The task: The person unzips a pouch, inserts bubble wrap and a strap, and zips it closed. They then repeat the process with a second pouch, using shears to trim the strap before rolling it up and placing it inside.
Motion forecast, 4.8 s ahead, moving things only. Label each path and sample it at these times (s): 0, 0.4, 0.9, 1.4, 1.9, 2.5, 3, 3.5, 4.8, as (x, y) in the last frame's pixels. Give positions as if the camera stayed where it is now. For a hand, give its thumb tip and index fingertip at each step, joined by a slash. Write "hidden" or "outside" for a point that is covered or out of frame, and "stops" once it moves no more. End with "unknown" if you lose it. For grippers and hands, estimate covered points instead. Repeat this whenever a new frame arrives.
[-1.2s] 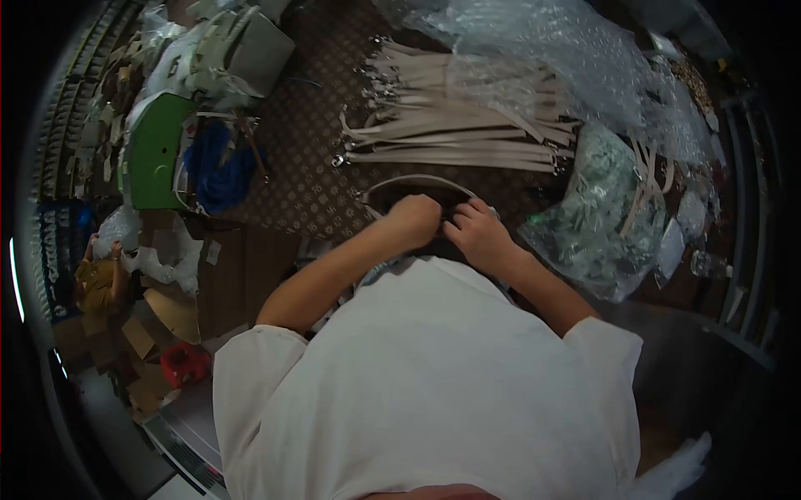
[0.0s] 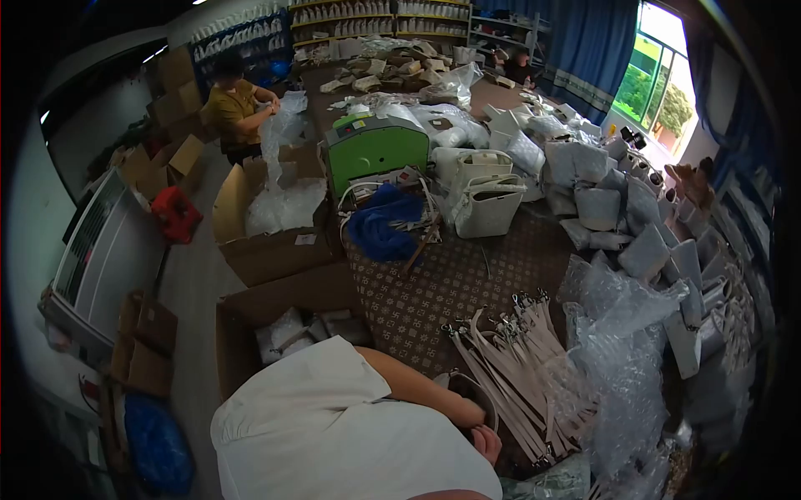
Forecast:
light blue patterned pouch with beige trim: (468, 403) (469, 409) (454, 395) (409, 354) (403, 349) (435, 361) (440, 333) (416, 326) hidden
left hand: (465, 429)/(464, 427) (455, 423)/(461, 419) (451, 410)/(449, 407) (408, 394)/(400, 401) (390, 382)/(390, 393) (383, 313)/(394, 332) (419, 311)/(438, 324) (376, 297)/(406, 299) (457, 277)/(460, 263)
right hand: (464, 435)/(467, 433) (485, 458)/(484, 461) (477, 436)/(479, 438) (406, 388)/(402, 386) (401, 364)/(406, 365) (485, 324)/(490, 321) (417, 279)/(450, 247) (367, 292)/(394, 246) (549, 269)/(555, 262)

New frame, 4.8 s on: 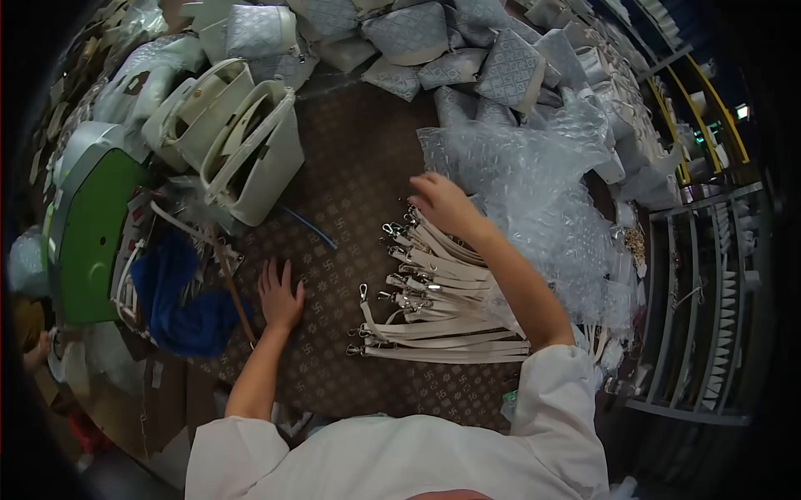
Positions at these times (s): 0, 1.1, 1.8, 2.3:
right hand: (413, 201)/(413, 182) (452, 123)/(489, 113) (457, 148)/(480, 141) (452, 153)/(480, 134)

